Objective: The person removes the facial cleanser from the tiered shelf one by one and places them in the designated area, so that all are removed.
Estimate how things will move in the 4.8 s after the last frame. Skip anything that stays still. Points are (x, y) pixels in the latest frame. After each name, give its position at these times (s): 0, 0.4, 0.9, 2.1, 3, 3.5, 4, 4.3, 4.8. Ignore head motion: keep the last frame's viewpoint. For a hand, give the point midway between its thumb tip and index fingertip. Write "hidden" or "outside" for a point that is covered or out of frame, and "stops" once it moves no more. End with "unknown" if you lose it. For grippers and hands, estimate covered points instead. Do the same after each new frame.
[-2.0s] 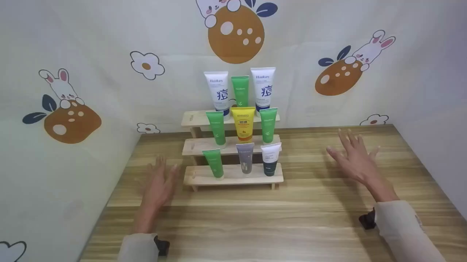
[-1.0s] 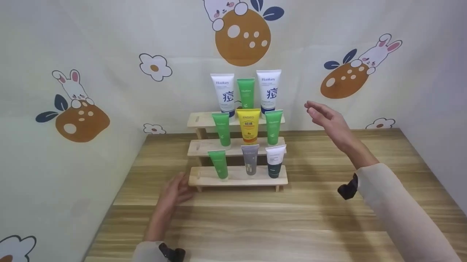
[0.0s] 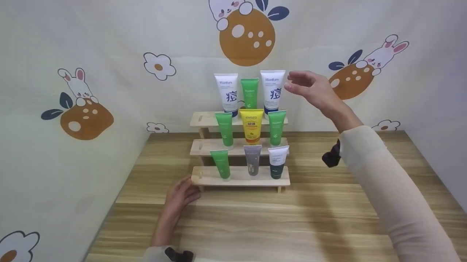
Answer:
white cleanser tube with blue band: (273, 91) (273, 91) (272, 91) (289, 89) (310, 119) (309, 137) (305, 146) (305, 148) (302, 151)
right hand: (285, 81) (281, 77) (276, 79) (290, 76) (313, 103) (311, 121) (307, 130) (306, 132) (303, 136)

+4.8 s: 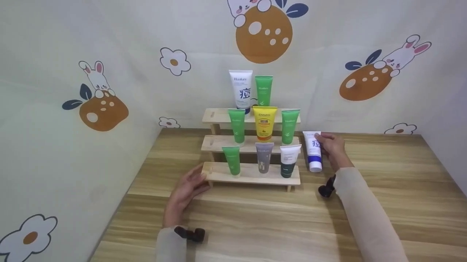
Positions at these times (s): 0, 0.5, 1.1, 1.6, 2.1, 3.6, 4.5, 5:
green cleanser tube: (263, 92) (263, 92) (263, 92) (263, 92) (263, 92) (264, 93) (280, 86) (299, 88)
right hand: (315, 137) (314, 140) (320, 132) (311, 105) (295, 86) (264, 83) (279, 75) (298, 75)

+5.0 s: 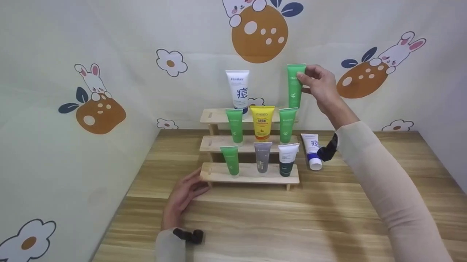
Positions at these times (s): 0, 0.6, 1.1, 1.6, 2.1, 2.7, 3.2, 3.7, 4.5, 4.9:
green cleanser tube: (296, 87) (319, 105) (328, 121) (328, 135) (329, 147) (327, 150) (327, 151) stops
right hand: (294, 74) (320, 89) (329, 106) (328, 121) (327, 133) (325, 139) (325, 141) (330, 142) (320, 110) (310, 96)

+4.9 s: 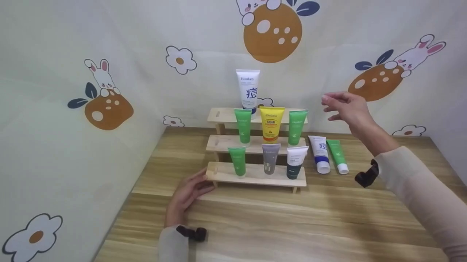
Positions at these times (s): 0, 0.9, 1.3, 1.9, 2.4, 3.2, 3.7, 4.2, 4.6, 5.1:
white cleanser tube with blue band: (249, 91) (249, 91) (248, 91) (248, 91) (248, 91) (261, 81) (282, 72) (313, 68) (335, 76) (351, 92)
right hand: (321, 98) (263, 80) (255, 82) (253, 81) (250, 82) (264, 70) (286, 58) (315, 51) (339, 57) (356, 74)

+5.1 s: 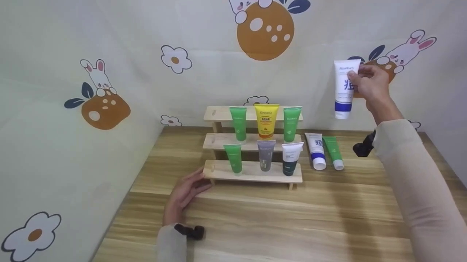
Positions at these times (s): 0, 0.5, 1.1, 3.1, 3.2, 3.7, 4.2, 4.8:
white cleanser tube with blue band: (345, 89) (349, 107) (350, 130) (348, 149) stops
right hand: (349, 70) (351, 90) (352, 115) (355, 133) (354, 127) (326, 107) (302, 113) (288, 121)

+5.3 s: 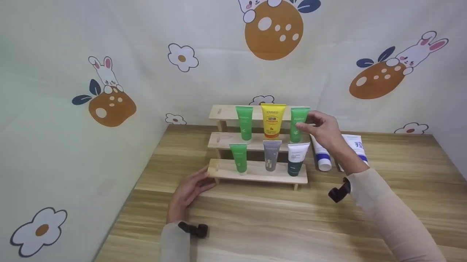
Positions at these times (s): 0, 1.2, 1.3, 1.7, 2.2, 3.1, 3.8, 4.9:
green cleanser tube: (298, 125) (347, 122) (353, 120) (370, 124) (379, 135) hidden (376, 155) hidden
right hand: (294, 121) (349, 116) (356, 115) (372, 116) (382, 127) unknown

